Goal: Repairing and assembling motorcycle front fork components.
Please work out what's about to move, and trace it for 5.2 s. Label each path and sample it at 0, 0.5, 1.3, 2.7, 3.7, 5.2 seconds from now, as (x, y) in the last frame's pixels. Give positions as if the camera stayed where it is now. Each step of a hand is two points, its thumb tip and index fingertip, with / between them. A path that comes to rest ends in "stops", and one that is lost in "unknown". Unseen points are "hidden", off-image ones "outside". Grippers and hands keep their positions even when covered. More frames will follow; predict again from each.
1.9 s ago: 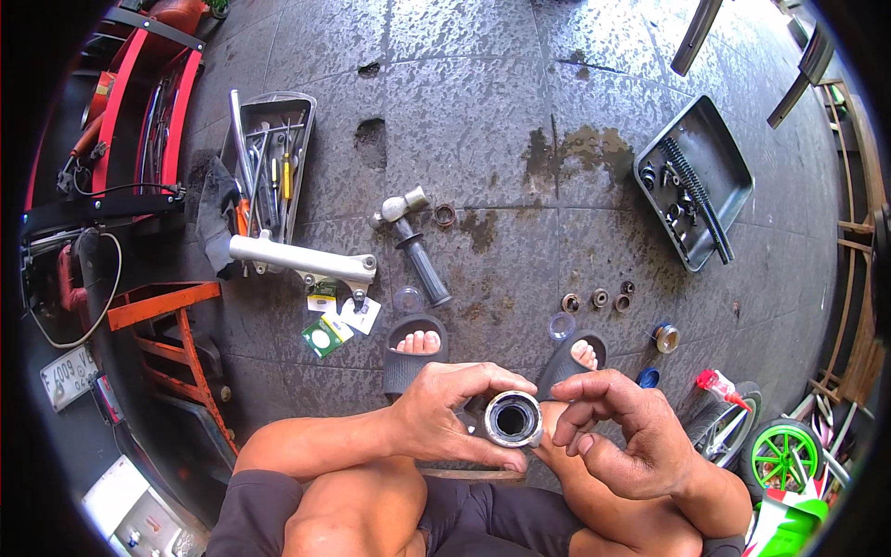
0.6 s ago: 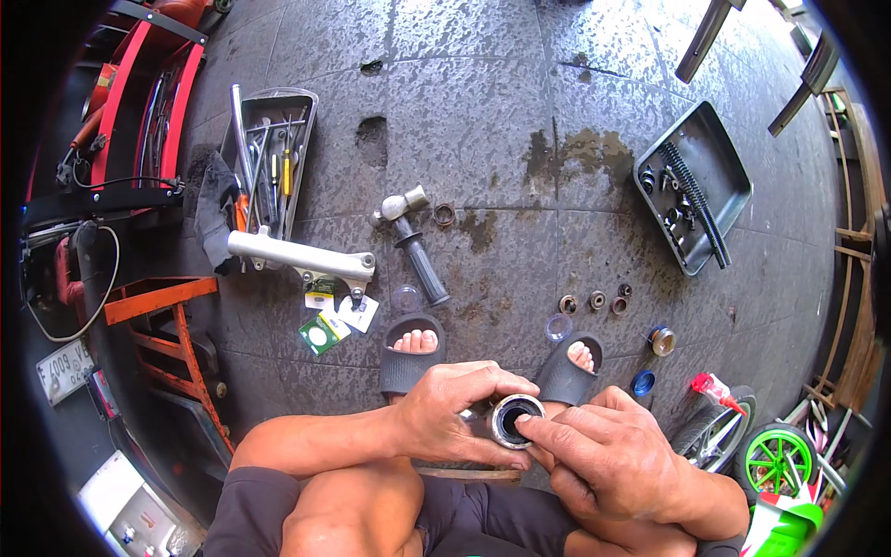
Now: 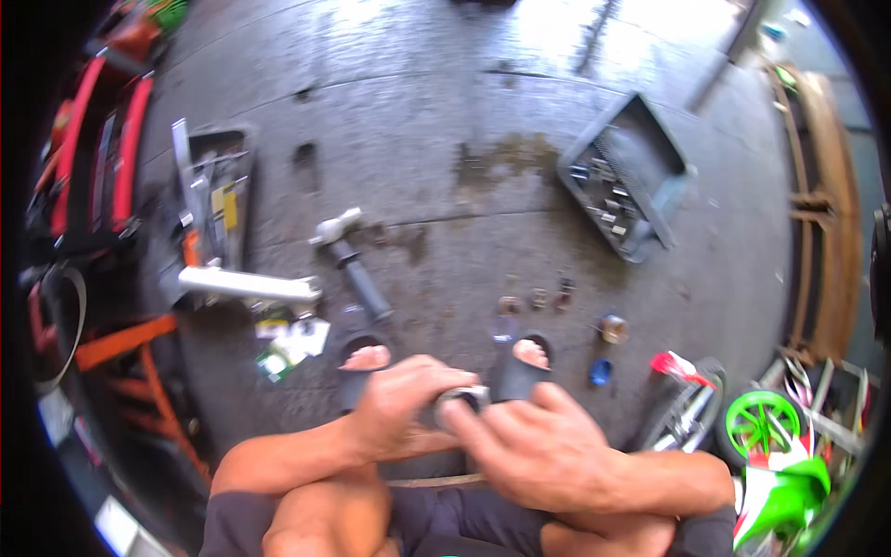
silver fork lower leg: (459, 407) (451, 362) (405, 326) (328, 258) (278, 208) (292, 199)
dark grey rag: (167, 258) (167, 258) (167, 258) (167, 258) (167, 258) (251, 308)
left hand: (462, 429)/(468, 379) (460, 377)/(447, 332) (428, 322)/(397, 296) (305, 232)/(287, 240) (222, 205)/(217, 216) (265, 334)/(259, 287)
right hand: (488, 455)/(463, 409) (485, 458)/(479, 433) (565, 421)/(568, 407) (595, 191)/(604, 182) (626, 196)/(634, 187) (333, 326)/(357, 241)

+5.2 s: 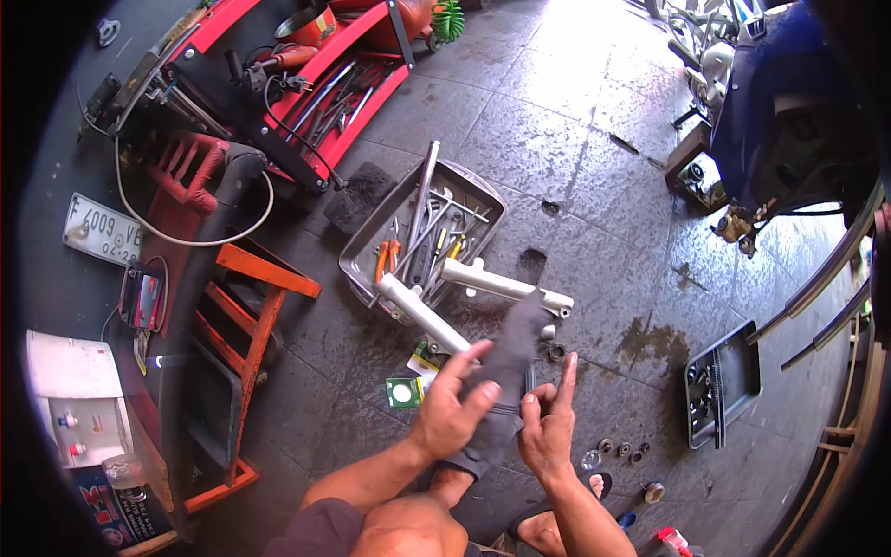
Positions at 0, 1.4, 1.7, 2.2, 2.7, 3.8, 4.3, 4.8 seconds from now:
dark grey rag: (504, 370) (381, 207) (396, 207) (429, 240) stops
yellow and black screwdriver: (455, 246) (455, 246) (455, 246) hidden hidden (596, 429) (659, 445) (644, 475)
black cylindrical fork part: (689, 372) (689, 372) (689, 372) (689, 372) (688, 375) (597, 435) (606, 440) (612, 451)
left hand: (492, 390)/(488, 349) (422, 244)/(414, 230) (413, 228)/(411, 225) (416, 204)/(403, 202) (556, 359)/(555, 345) (605, 403)/(605, 428) (618, 433)/(618, 436) (623, 449)/(613, 454)
right hand: (517, 405)/(569, 359) (530, 420)/(531, 413) (615, 454)/(613, 448) (643, 416)/(637, 413) (687, 370)/(687, 367) (611, 439)/(618, 421) (674, 438)/(659, 439) (665, 475)/(668, 464)

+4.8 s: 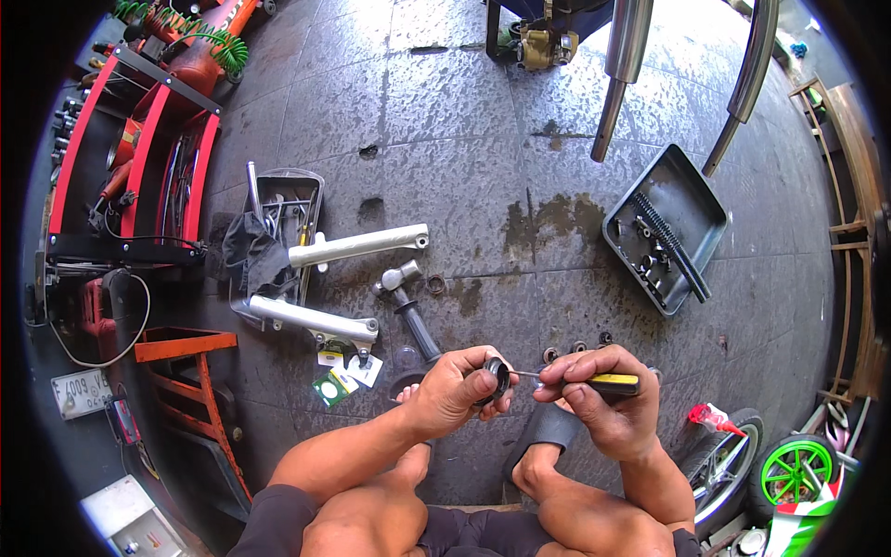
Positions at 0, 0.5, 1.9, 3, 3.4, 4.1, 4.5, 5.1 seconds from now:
yellow and black screwdriver: (592, 382) (577, 417) (560, 396) (522, 398) (550, 389) (598, 398) (591, 419) (552, 391)
black cylindrical fork part: (491, 379) (485, 393) (506, 397) (498, 377) (517, 383) (510, 390) (506, 403) (499, 384)
left hand: (485, 377)/(510, 378) (506, 427)/(507, 387) (528, 405)/(516, 374) (466, 337)/(509, 350) (510, 383)/(530, 370) (515, 398)/(522, 391) (518, 428)/(523, 394) (516, 410)/(516, 358)
right hand: (568, 394)/(566, 377) (545, 422)/(543, 411) (553, 400)/(553, 386) (499, 409)/(513, 366) (517, 403)/(534, 367) (619, 411)/(593, 387) (584, 429)/(580, 410) (584, 423)/(567, 406)

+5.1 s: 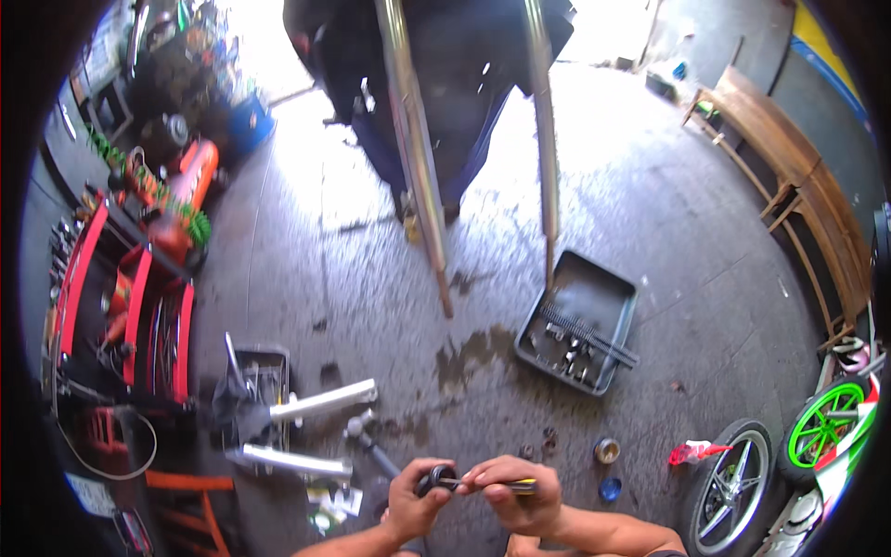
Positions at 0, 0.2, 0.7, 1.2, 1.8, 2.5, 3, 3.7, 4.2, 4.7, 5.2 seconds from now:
dark grey rag: (231, 415) (231, 415) (231, 415) (231, 415) (231, 415) (247, 405) (255, 441) (236, 442) (286, 462) (290, 485) (298, 468)
yellow and black screwdriver: (501, 485) (489, 484) (495, 457) (524, 439) (530, 420) (322, 385) hidden hidden hidden hidden hidden
black cylindrical fork part: (434, 480) (429, 480) (424, 465) (394, 475) hidden hidden hidden hidden hidden hidden hidden
left hand: (448, 494)/(448, 462) (456, 485)/(438, 460) (420, 461)/(434, 458) (390, 455)/(397, 455) (285, 481)/(286, 477) (270, 414)/(263, 417) (268, 438)/(252, 429) (251, 444)/(242, 434) (303, 452)/(302, 441) (296, 453)/(289, 437) (327, 478)/(326, 454)
right hand: (485, 489)/(472, 481) (465, 485)/(467, 467) (483, 457)/(473, 451) (505, 435)/(501, 431) (526, 414)/(521, 407) (327, 398)/(331, 388) (279, 459)/(272, 430) (171, 433)/(188, 409) (286, 445)/(294, 452) (299, 484)/(292, 463) (294, 445)/(294, 434)

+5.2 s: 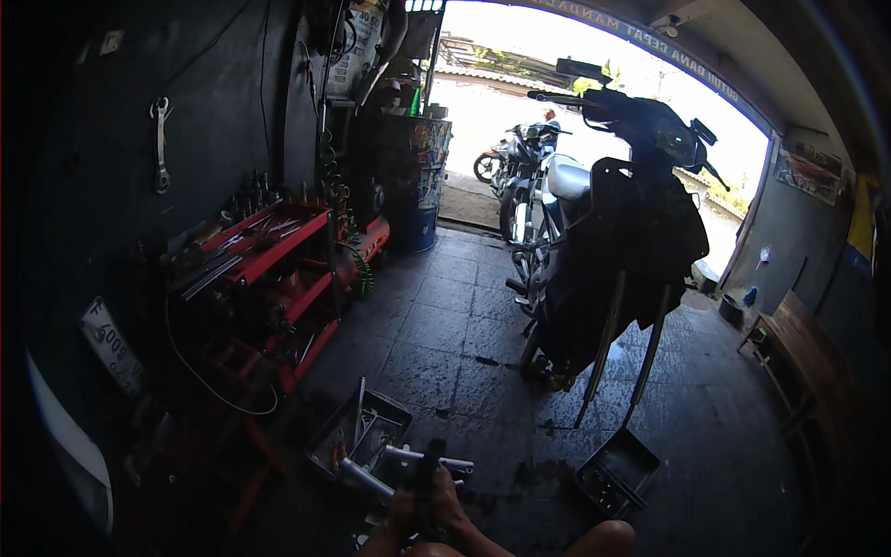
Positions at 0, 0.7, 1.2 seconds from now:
dark grey rag: (425, 485) (414, 510) (416, 484)
left hand: (431, 502)/(437, 487) (421, 484)/(418, 484) (418, 474)/(406, 485)
right hand: (431, 469)/(421, 466) (421, 488)/(423, 480) (423, 481)/(410, 485)

